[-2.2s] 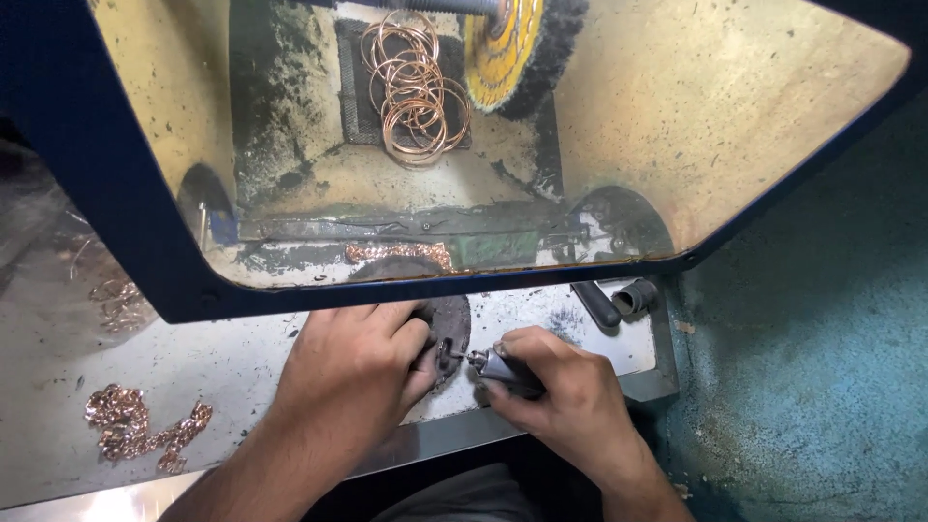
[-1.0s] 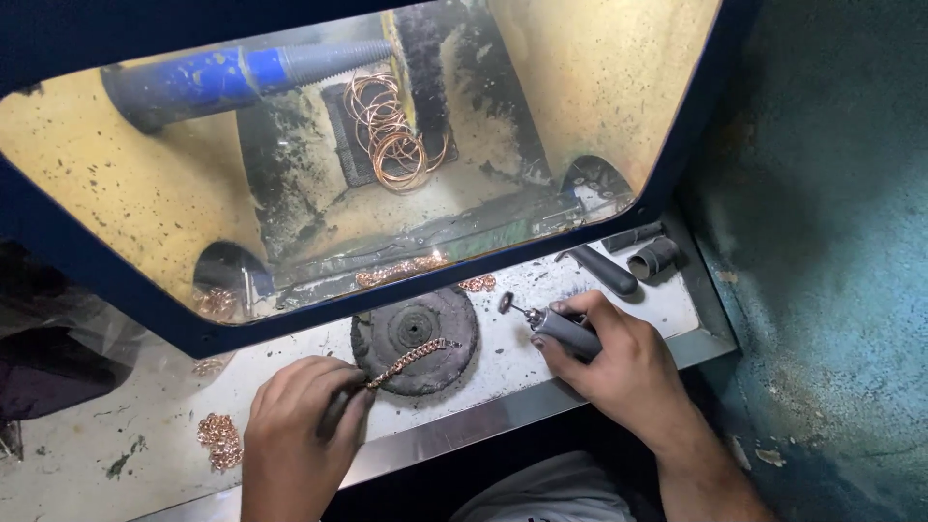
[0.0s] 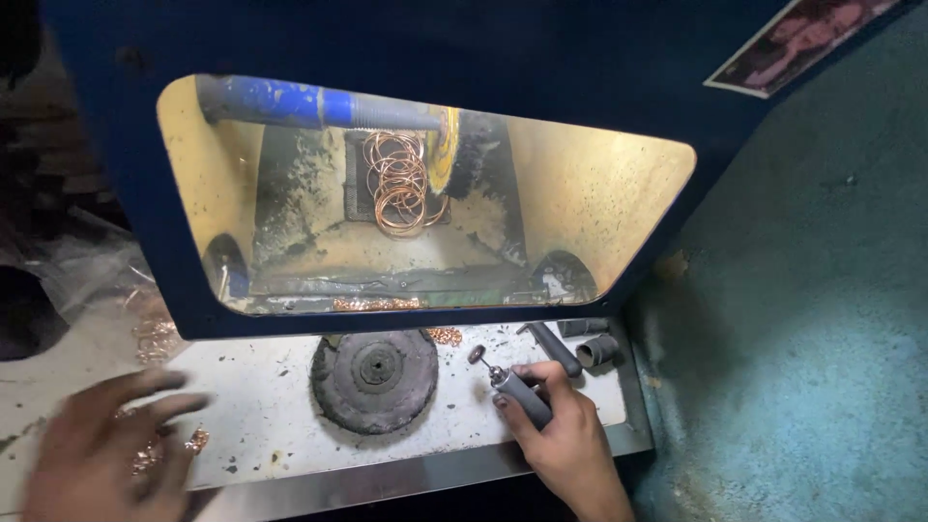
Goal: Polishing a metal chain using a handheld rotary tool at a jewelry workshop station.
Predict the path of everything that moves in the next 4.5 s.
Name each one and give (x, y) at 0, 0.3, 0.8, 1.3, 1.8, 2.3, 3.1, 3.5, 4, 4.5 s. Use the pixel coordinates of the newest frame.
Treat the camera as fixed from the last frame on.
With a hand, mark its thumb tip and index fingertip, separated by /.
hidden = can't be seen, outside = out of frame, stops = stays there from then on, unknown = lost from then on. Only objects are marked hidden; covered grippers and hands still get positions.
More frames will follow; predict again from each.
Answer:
grey handheld rotary tool: (522, 396) (524, 399) (521, 391) (484, 411) (517, 399) (548, 395) (543, 398) (478, 410) (531, 353) (520, 351)
rose-gold chain bracelet: (362, 304) (362, 304) (362, 304) (416, 398) (414, 409) (409, 407) (412, 398) (295, 395) (381, 378) (383, 382)
left hand: (176, 430)/(204, 397) (323, 335)/(345, 306) (326, 325)/(340, 304) (410, 416)/(412, 400) (396, 421)/(393, 432) (360, 458)/(352, 435) (340, 423)/(334, 413) (306, 401)/(316, 373) (381, 399)/(388, 375) (373, 399)/(379, 379)
right hand: (502, 402)/(521, 381) (503, 406)/(523, 382) (496, 403)/(528, 381) (451, 427)/(455, 359) (486, 414)/(482, 394) (513, 404)/(517, 399) (507, 405)/(509, 395) (456, 424)/(476, 386) (519, 365)/(534, 336) (501, 356)/(518, 332)

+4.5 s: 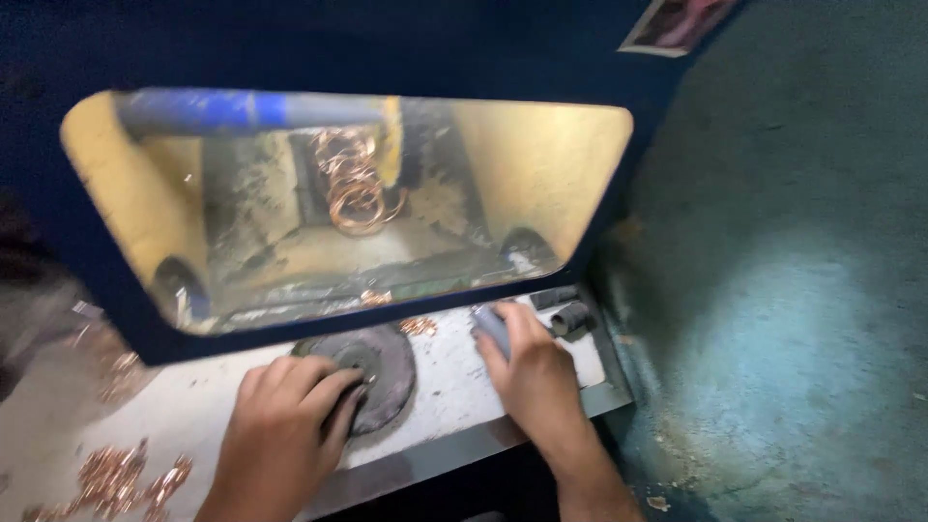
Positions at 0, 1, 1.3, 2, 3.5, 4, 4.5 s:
grey handheld rotary tool: (494, 329) (483, 369) (457, 385) (453, 386) (445, 392) (473, 359) (445, 392)
rose-gold chain bracelet: (365, 380) (383, 391) (383, 384) hidden hidden (389, 387) hidden
left hand: (356, 398)/(359, 377) (377, 398)/(377, 386) (364, 398)/(368, 384) stops
right hand: (477, 337)/(491, 311) (463, 380)/(483, 350) (438, 404)/(456, 375) (434, 404)/(448, 373) (426, 410)/(432, 377) (452, 368)/(461, 342) (431, 412)/(437, 379)

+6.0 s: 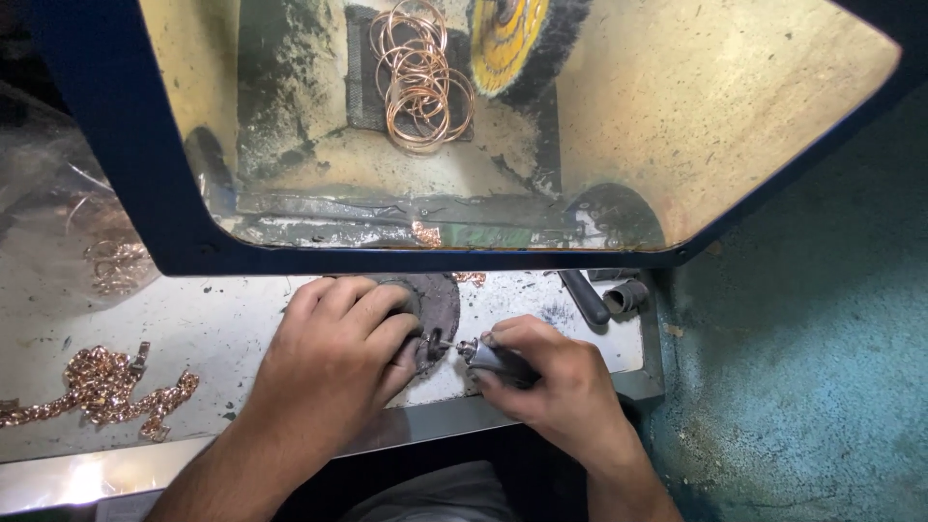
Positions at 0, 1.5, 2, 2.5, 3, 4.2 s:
grey handheld rotary tool: (500, 361) (501, 367) (502, 368) (517, 355) (534, 341) (572, 337)
left hand: (413, 342)/(411, 328) (422, 340)/(402, 338) (422, 343)/(400, 340) (415, 361)/(406, 340) (376, 355)/(394, 353) (368, 278)/(412, 260)
right hand: (480, 375)/(495, 343) (485, 384)/(498, 350) (484, 382)/(496, 350) (497, 372)/(511, 335) (515, 351)/(528, 327) (557, 340)/(568, 315)

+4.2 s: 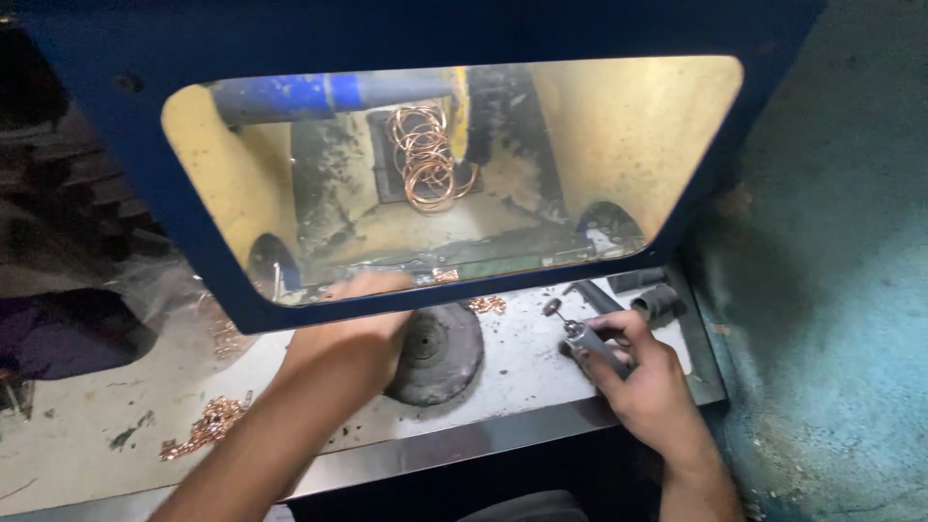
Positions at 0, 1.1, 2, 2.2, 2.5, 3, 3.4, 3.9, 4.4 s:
grey handheld rotary tool: (597, 349) (564, 351) (552, 355) (485, 367) (492, 357) (527, 337) (544, 325) (528, 317) (547, 357)
rose-gold chain bracelet: (444, 274) (489, 344) (470, 358) (413, 365) (409, 362) (455, 365) (456, 361) (456, 356) (457, 351)
left hand: (396, 322)/(432, 301) (485, 358)/(485, 340) (414, 382)/(430, 359) (357, 383)/(375, 366) (377, 402)/(394, 369) (435, 367)/(440, 359) (465, 326)/(461, 302) (452, 309)/(457, 306) (417, 355)/(432, 357)
right hand: (581, 354)/(591, 329) (528, 366)/(539, 320) (519, 364)/(522, 344) (481, 382)/(481, 363) (481, 370)/(488, 365) (496, 357)/(517, 312) (523, 332)/(543, 300) (515, 323)/(533, 301) (531, 366)/(541, 335)

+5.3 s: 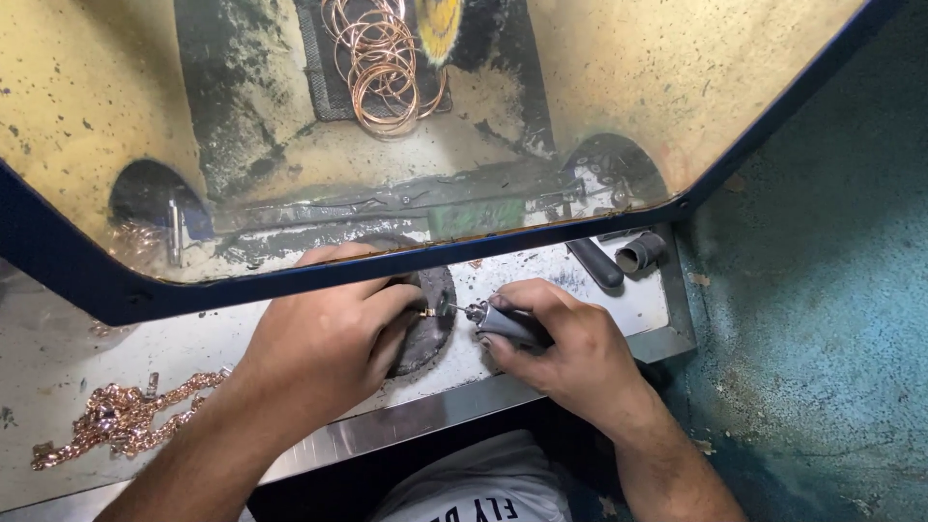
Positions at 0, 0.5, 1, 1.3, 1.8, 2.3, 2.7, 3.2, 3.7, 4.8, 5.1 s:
grey handheld rotary tool: (508, 323) (498, 333) (496, 334) (493, 331) (496, 331) (498, 330) (545, 286) (500, 337) (501, 336) (510, 336) (510, 330)
left hand: (413, 311)/(417, 302) (413, 312)/(416, 310) (416, 308)/(412, 312) (414, 309)/(413, 312) (410, 310)/(404, 317) (411, 316)/(406, 315) (404, 328)/(397, 322) (408, 320)/(390, 322) (411, 316)/(391, 323) (417, 300)/(391, 315) (418, 324)/(398, 325)
right hand: (492, 344)/(502, 299) (480, 352)/(491, 313) (476, 352)/(489, 315) (476, 352)/(487, 313) (481, 353)/(488, 308) (485, 344)/(490, 304) (520, 303)/(540, 286) (475, 356)/(491, 323) (477, 354)/(494, 322) (487, 354)/(498, 315) (491, 349)/(502, 303)

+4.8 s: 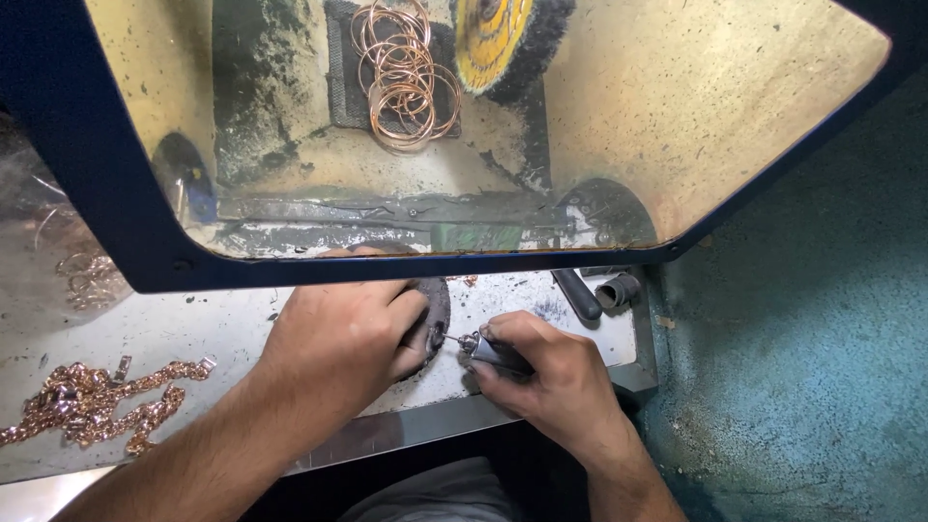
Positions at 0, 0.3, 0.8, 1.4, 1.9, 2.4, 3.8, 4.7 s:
grey handheld rotary tool: (500, 354) (501, 348) (494, 351) (577, 348) (602, 339) (597, 339) (551, 376) (452, 347)
rose-gold chain bracelet: hidden hidden hidden (420, 330) (109, 365) hidden hidden hidden
rose-gold chain bracelet: (463, 278) (463, 278) (463, 278) (463, 278) (463, 278) (463, 278) (437, 397) (365, 357)
left hand: (419, 309)/(394, 320) (418, 332)/(398, 332) (405, 327)/(393, 332) (405, 347)/(407, 318) (61, 386)/(50, 355) (433, 307)/(409, 274) (489, 417)/(484, 387) (295, 388)/(328, 357)
right hand: (476, 370)/(492, 333) (481, 365)/(496, 322) (472, 369)/(486, 332) (553, 354)/(571, 331) (581, 342)/(591, 319) (579, 344)/(587, 313) (498, 388)/(501, 366) (451, 361)/(457, 323)

